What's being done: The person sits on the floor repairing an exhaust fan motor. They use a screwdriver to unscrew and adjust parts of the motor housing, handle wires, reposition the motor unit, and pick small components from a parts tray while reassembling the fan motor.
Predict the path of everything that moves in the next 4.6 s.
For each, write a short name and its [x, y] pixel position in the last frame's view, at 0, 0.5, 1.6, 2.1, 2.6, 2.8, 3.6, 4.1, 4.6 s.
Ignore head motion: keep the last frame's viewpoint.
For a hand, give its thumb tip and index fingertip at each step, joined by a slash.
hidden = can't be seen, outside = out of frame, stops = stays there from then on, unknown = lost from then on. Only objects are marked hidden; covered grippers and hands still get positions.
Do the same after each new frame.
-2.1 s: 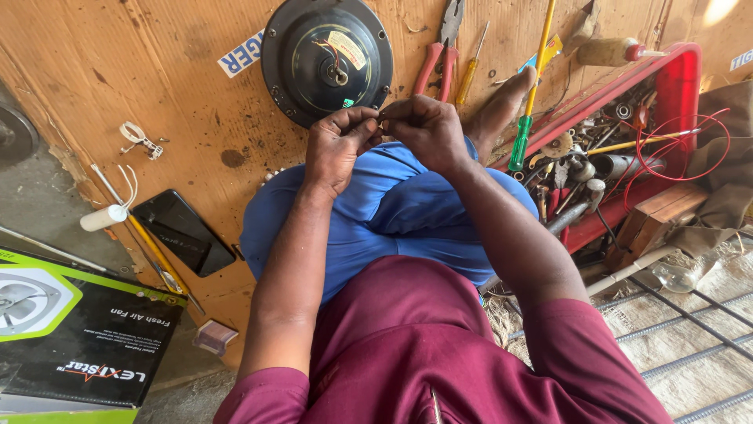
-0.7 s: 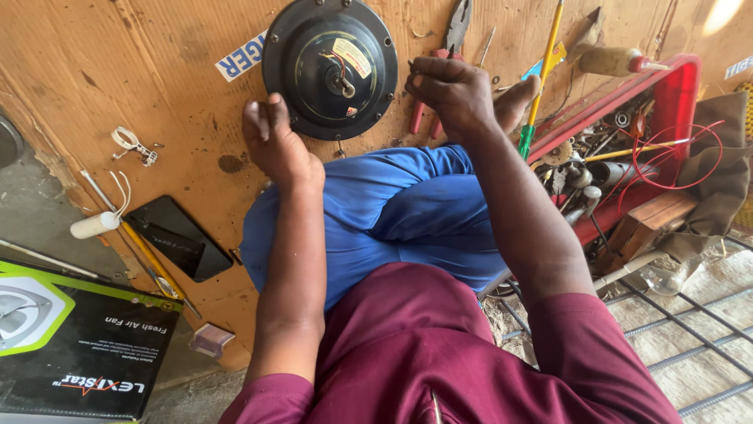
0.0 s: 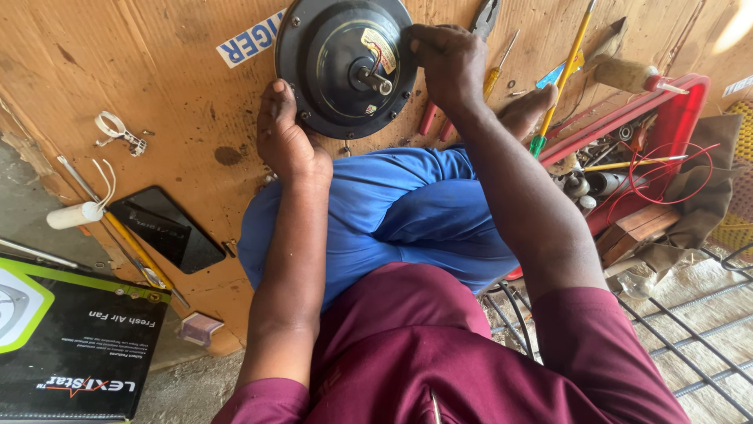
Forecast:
left hand: [283, 83]/[275, 74] [287, 81]/[279, 72] [288, 83]/[278, 73] [288, 82]/[276, 72] [294, 82]/[284, 72] stops
right hand: [406, 29]/[399, 10] [411, 3]/[418, 16] [414, 16]/[413, 3] [404, 6]/[418, 25] [411, 15]/[414, 4] [409, 18]/[412, 16] [450, 18]/[446, 6] [453, 30]/[450, 7] [445, 34]/[447, 26]

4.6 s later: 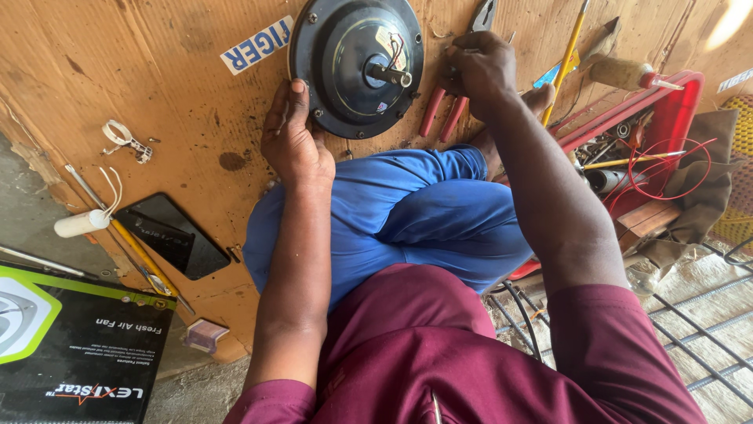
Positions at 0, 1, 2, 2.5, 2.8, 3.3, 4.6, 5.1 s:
round black fan motor: [356, 66] [356, 65] [353, 65] [349, 65] [347, 58] [345, 55] [353, 34] [355, 37]
long yellow screwdriver with green handle: [561, 77] [561, 77] [561, 77] [561, 77] [556, 79] [551, 82] [469, 179] [462, 183]
left hand: [299, 87]/[289, 78] [299, 88]/[289, 77] [296, 88]/[285, 78] [292, 87]/[282, 78] [289, 76]/[284, 69] [336, 77]/[304, 60] [359, 30]/outside [361, 30]/outside
right hand: [442, 37]/[443, 29] [411, 27]/[404, 15] outside/[430, 12] [411, 3]/[418, 7] outside/[432, 0] [507, 143]/[521, 136] [506, 236]/[503, 214] [498, 231]/[485, 211]

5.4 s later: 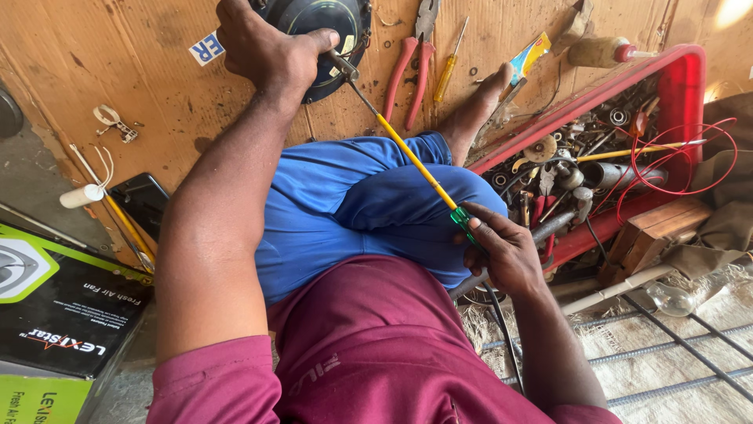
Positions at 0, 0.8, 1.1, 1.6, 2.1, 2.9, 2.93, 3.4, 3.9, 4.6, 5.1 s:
round black fan motor: [315, 33] [315, 33] [315, 28] [292, 46] [296, 62] stops
long yellow screwdriver with green handle: [419, 166] [423, 160] [423, 161] [486, 119] [523, 74] [527, 81] stops
left hand: [327, 30]/outside [330, 32]/outside [331, 31]/outside [293, 35]/[249, 39] [278, 63]/[263, 64] [264, 71]/[265, 71] [265, 72]/[266, 72] [241, 93]/[224, 93] [346, 118]/[348, 114] [358, 122]/[356, 115] [358, 120]/[351, 114]
right hand: [475, 223]/[465, 206] [480, 202]/[476, 204] [472, 209]/[468, 203] [523, 195]/[521, 175] [521, 141]/[532, 133] [349, 93]/[347, 84] [351, 93]/[350, 83] [397, 28]/[397, 22] [379, 72]/[380, 74] [389, 130]/[381, 115] [385, 132]/[379, 124]

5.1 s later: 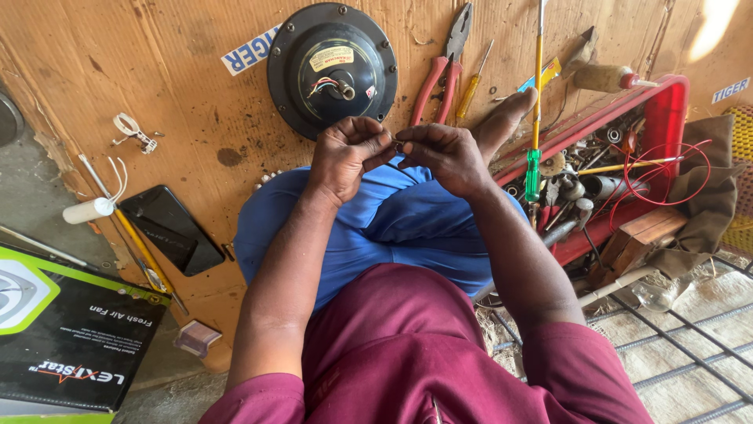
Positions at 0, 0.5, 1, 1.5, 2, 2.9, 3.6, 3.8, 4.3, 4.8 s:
round black fan motor: [332, 72] [332, 72] [332, 72] [332, 72] [332, 72] [339, 78] [345, 80] [346, 78] [345, 78] [338, 74]
small dark metal screw: [397, 143] [401, 148] [401, 151] [402, 143] [398, 118] hidden hidden hidden hidden hidden
left hand: [384, 135]/[377, 128] [391, 143]/[386, 135] [393, 148]/[396, 145] [392, 146]/[393, 134] [341, 117]/[339, 114] [283, 73]/[279, 64] [298, 87]/[290, 72] [298, 87]/[289, 72] [299, 83]/[288, 66] [284, 61]/[279, 50]
right hand: [408, 147]/[400, 138] [412, 155]/[404, 145] [412, 160]/[404, 152] [411, 159]/[405, 142] [398, 126]/[395, 114] [385, 97]/[383, 94] [382, 102]/[383, 102] [385, 92]/[388, 109] [381, 95]/[390, 90] [380, 90]/[378, 103]

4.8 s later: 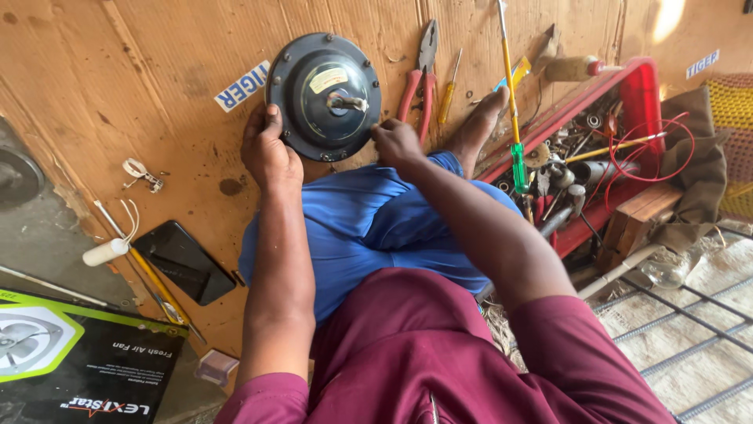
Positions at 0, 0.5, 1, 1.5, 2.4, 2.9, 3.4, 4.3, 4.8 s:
round black fan motor: [324, 98] [323, 105] [324, 109] [326, 103] [346, 92] [346, 91] [345, 90] [350, 91] [348, 76]
long yellow screwdriver with green handle: [512, 100] [508, 71] [511, 95] [558, 117] [467, 175] [465, 174] [464, 175] [462, 181] [471, 181]
left hand: [273, 93]/[267, 85] [281, 127]/[281, 120] [272, 112]/[279, 109] [301, 101]/[284, 92] [329, 66]/[311, 46] [331, 67]/[318, 49] [331, 67]/[317, 47] [353, 74]/[307, 29] [353, 66]/[308, 26]
right hand: [364, 107]/[364, 120] [479, 114]/[487, 109] [501, 160]/[524, 147] [608, 204]/[618, 179] [519, 233]/[512, 218] [513, 226]/[505, 213] [510, 229]/[501, 215] [509, 228]/[488, 224] [489, 240]/[489, 221]

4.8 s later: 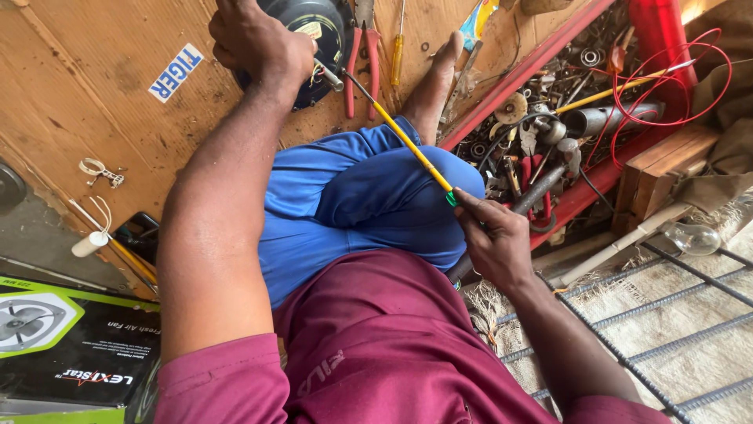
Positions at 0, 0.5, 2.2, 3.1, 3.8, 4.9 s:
round black fan motor: [301, 42] [300, 44] [305, 59] [299, 41] [299, 44] [304, 71]
long yellow screwdriver with green handle: [412, 146] [413, 149] [422, 138] [412, 149] [411, 149] [403, 167]
left hand: [303, 31]/outside [301, 34]/[245, 2] [299, 53]/[252, 36] [300, 37]/[249, 1] [301, 38]/[245, 8] [297, 64]/[261, 57]
right hand: [458, 210]/[457, 189] [460, 216]/[458, 194] [499, 229]/[478, 201] [458, 221]/[456, 190] [457, 222]/[456, 192] [463, 275]/[454, 256]

